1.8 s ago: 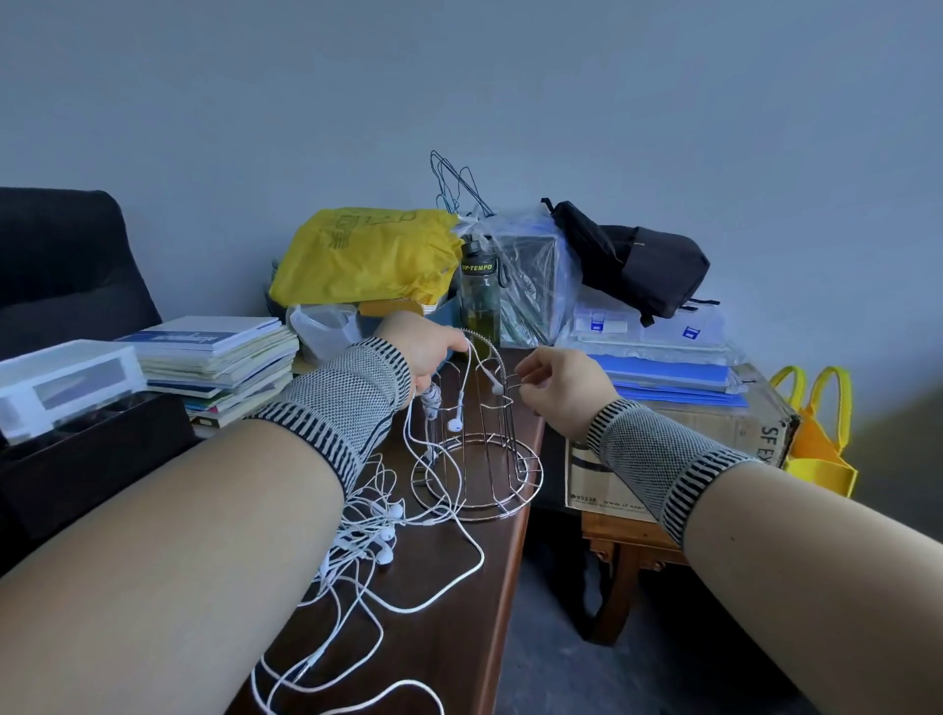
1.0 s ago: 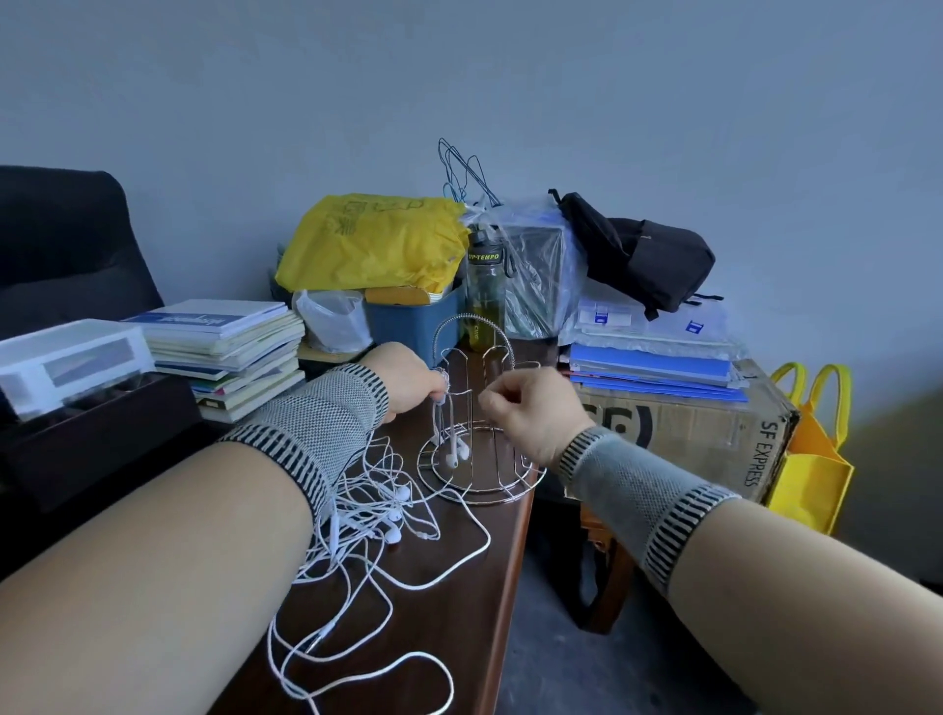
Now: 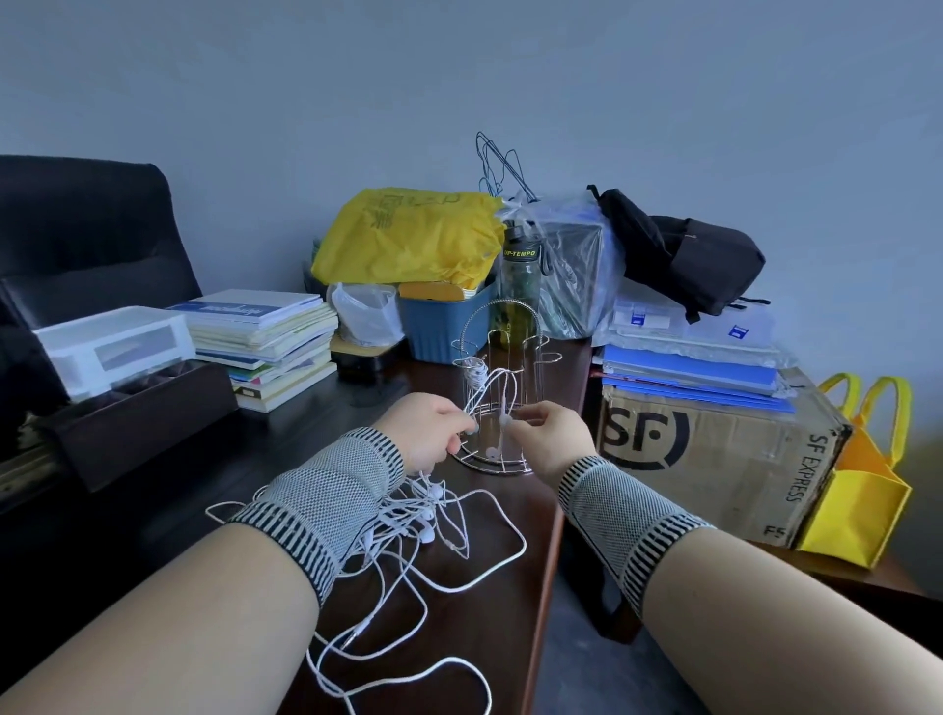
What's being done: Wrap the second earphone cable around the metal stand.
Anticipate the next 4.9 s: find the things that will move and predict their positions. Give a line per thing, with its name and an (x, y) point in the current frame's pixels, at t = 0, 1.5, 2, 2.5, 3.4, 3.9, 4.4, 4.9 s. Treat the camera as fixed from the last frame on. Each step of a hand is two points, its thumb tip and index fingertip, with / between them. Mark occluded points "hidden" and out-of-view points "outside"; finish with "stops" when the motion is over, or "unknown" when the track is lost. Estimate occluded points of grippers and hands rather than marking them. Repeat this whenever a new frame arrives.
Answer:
white wired earphones: (489, 405) (504, 466) (533, 476) (499, 450) (521, 467) (560, 513) (551, 464) (546, 476)
left hand: (472, 420)/(474, 439) (484, 514)/(483, 533) (418, 464)/(408, 489) (495, 482)/(476, 508) (500, 473)/(487, 488) (418, 427)/(407, 435) (389, 406)/(375, 417) (435, 434)/(417, 441)
right hand: (507, 413)/(510, 417) (484, 456)/(494, 509) (564, 485)/(583, 524) (508, 462)/(480, 466) (509, 466)/(489, 490) (580, 506)/(589, 529) (608, 438)/(595, 472) (536, 479)/(532, 487)

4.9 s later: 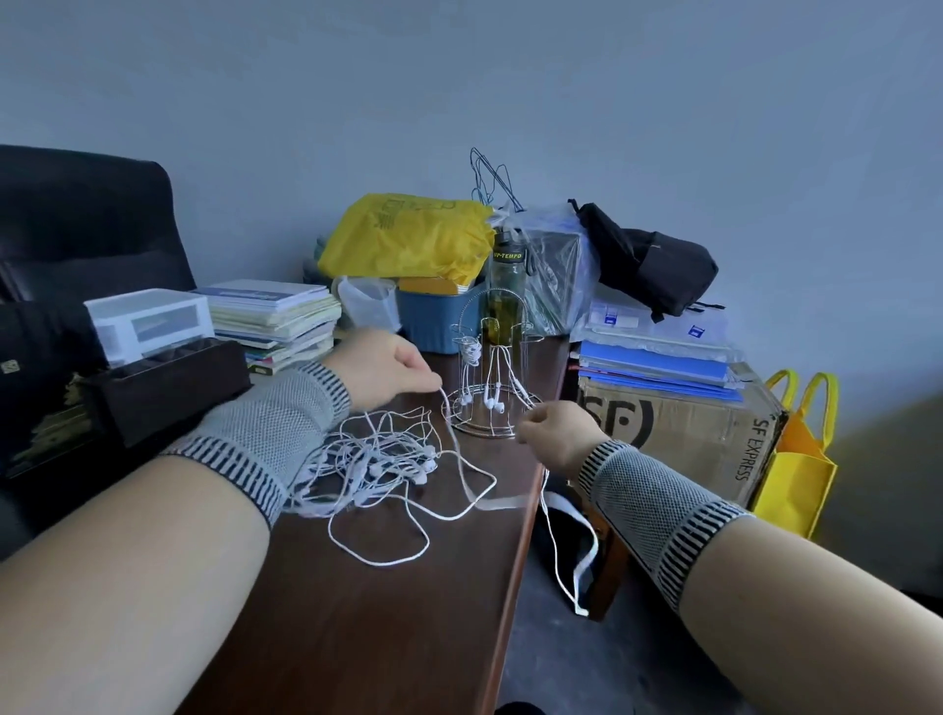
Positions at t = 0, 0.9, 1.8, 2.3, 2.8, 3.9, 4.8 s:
white wired earphones: (530, 420) (505, 395) (525, 396) (513, 387) (509, 385) (517, 363) (519, 386)
metal wire stand: (494, 366) (494, 366) (494, 366) (494, 366) (494, 366) (494, 366) (513, 391)
left hand: (444, 381)/(429, 388) (379, 349)/(371, 357) (497, 374)/(482, 361) (498, 373)/(499, 387) (505, 371)/(527, 379) (497, 352)/(486, 350) (494, 379)/(500, 382)
right hand: (522, 426)/(518, 436) (503, 393)/(502, 419) (536, 394)/(538, 385) (513, 396)/(509, 407) (503, 414)/(506, 437) (551, 369)/(550, 391) (537, 373)/(548, 396)

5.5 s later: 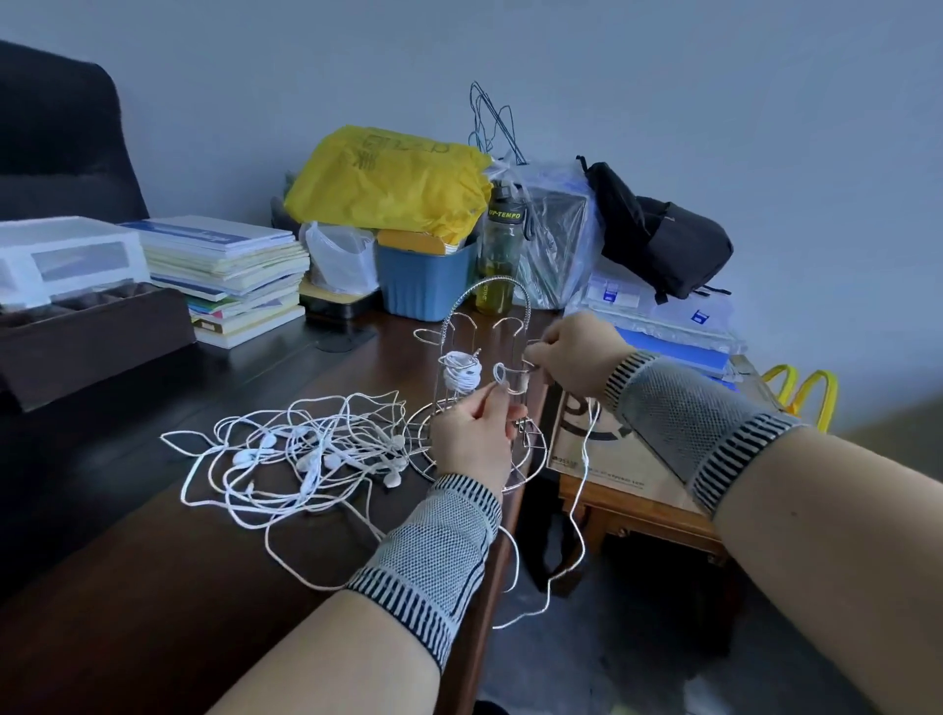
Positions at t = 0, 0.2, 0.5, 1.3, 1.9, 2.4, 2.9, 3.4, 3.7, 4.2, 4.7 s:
white wired earphones: (513, 380) (517, 380) (506, 384) (514, 385) (522, 385) (524, 383) (527, 391) (527, 393) (527, 394) (522, 385) (524, 393)
metal wire stand: (482, 389) (490, 390) (489, 391) (496, 389) (501, 390) (507, 389) stops
left hand: (503, 388)/(511, 384) (508, 389)/(516, 388) (506, 390)/(508, 385) (514, 396)/(524, 383) (514, 394)/(513, 379) (514, 391)/(518, 380) (520, 389)/(526, 383) (519, 391)/(521, 376) (517, 385)/(530, 390) (518, 400)/(534, 399) (520, 388)/(531, 391)
right hand: (528, 346)/(541, 370) (503, 341)/(527, 359) (490, 353)/(504, 371) (521, 380)/(501, 358) (558, 407)/(550, 410) (543, 393)/(532, 388) (540, 398)/(536, 399) (539, 403)/(532, 402) (544, 408)/(531, 404) (522, 393)/(519, 396) (549, 410)/(541, 416)

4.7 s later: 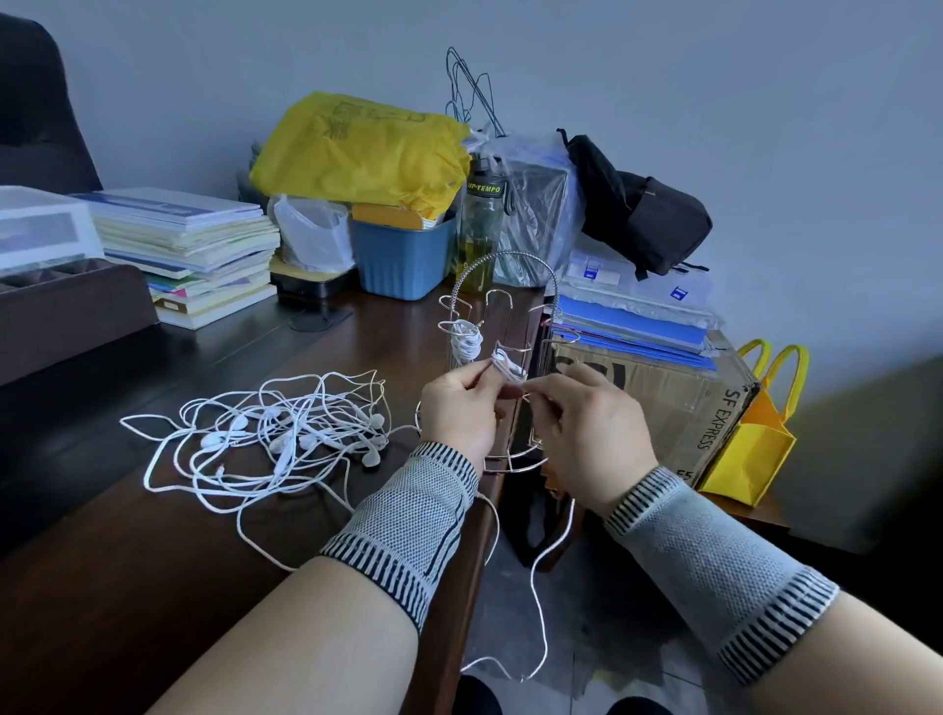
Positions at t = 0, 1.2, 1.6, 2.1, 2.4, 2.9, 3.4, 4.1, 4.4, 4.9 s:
white wired earphones: (507, 367) (537, 372) (546, 430) (510, 362) (512, 361) (513, 362) (515, 361) (512, 363) (528, 453) (488, 356)
metal wire stand: (494, 366) (508, 373) (499, 371) (487, 363) (492, 362) (495, 363) (490, 364) (488, 366) (490, 367) (470, 358)
left hand: (502, 362)/(514, 365) (525, 367)/(535, 371) (504, 385)/(527, 398) (498, 361)/(507, 359) (502, 364)/(512, 360) (508, 363)/(517, 366) (507, 362)/(512, 364) (506, 362)/(514, 365) (493, 390)/(503, 410) (482, 357)/(494, 359)
right hand: (533, 383)/(524, 389) (533, 322)/(557, 340) (512, 335)/(526, 347) (529, 382)/(528, 397) (528, 387)/(532, 406) (544, 364)/(588, 387) (540, 345)/(560, 358) (489, 310)/(487, 324) (486, 349)/(483, 360) (524, 368)/(517, 369)

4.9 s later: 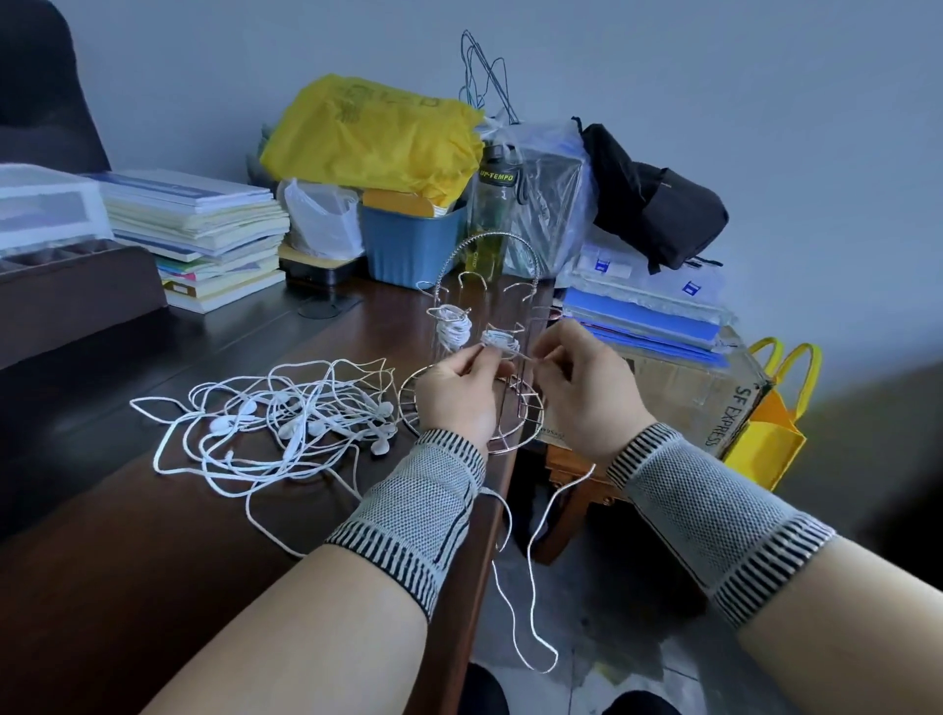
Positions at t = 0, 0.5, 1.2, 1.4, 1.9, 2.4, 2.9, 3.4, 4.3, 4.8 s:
white wired earphones: (501, 345) (496, 347) (502, 347) (510, 363) (499, 349) (496, 348) (499, 347) (504, 351) stops
left hand: (495, 346)/(506, 348) (468, 357)/(486, 358) (538, 380)/(520, 405) (512, 325)/(514, 357) (464, 307)/(445, 342) (483, 364)/(464, 401) (505, 416)/(488, 432) (483, 338)/(487, 348) (479, 367)/(464, 398) (493, 362)/(493, 378)
right hand: (538, 358)/(530, 359) (519, 369)/(514, 359) (507, 353)/(519, 361) (511, 344)/(516, 357) (513, 335)/(516, 356) (516, 336)/(529, 350) (504, 390)/(474, 373) (510, 362)/(518, 366) (516, 348)/(534, 361) (493, 375)/(493, 367)

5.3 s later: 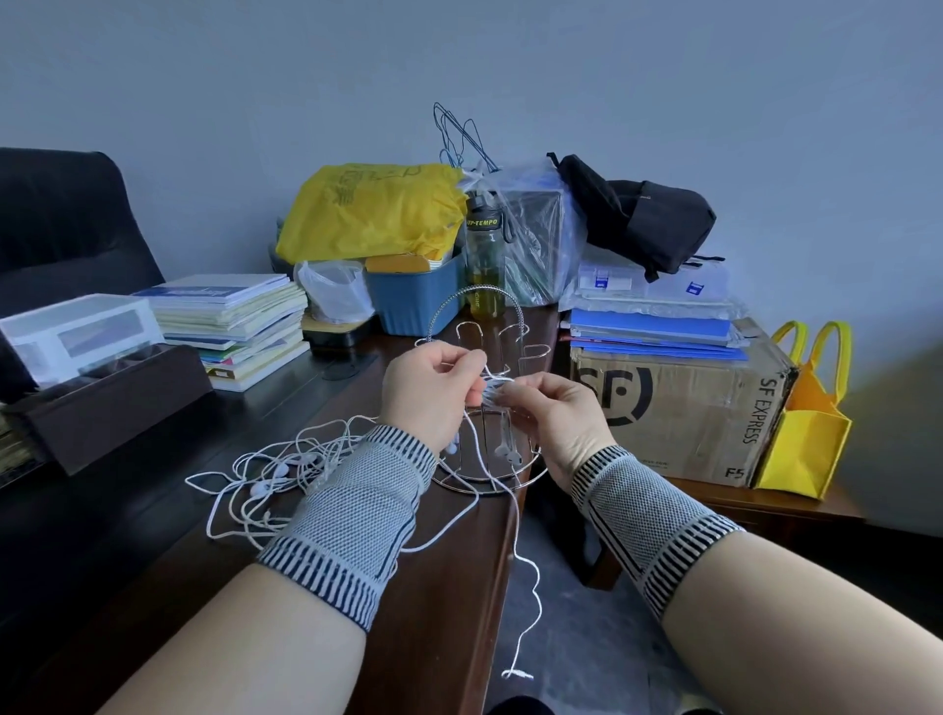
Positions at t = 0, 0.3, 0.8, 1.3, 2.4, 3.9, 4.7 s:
left hand: (477, 353)/(482, 365) (488, 335)/(495, 353) (459, 356)/(468, 402) (464, 401)/(482, 417) (474, 390)/(494, 403) (473, 363)/(486, 410) (484, 364)/(485, 403)
right hand: (497, 389)/(502, 396) (501, 386)/(503, 393) (508, 364)/(508, 384) (505, 376)/(517, 387) (515, 388)/(510, 388) (498, 363)/(499, 411) (499, 366)/(502, 392)

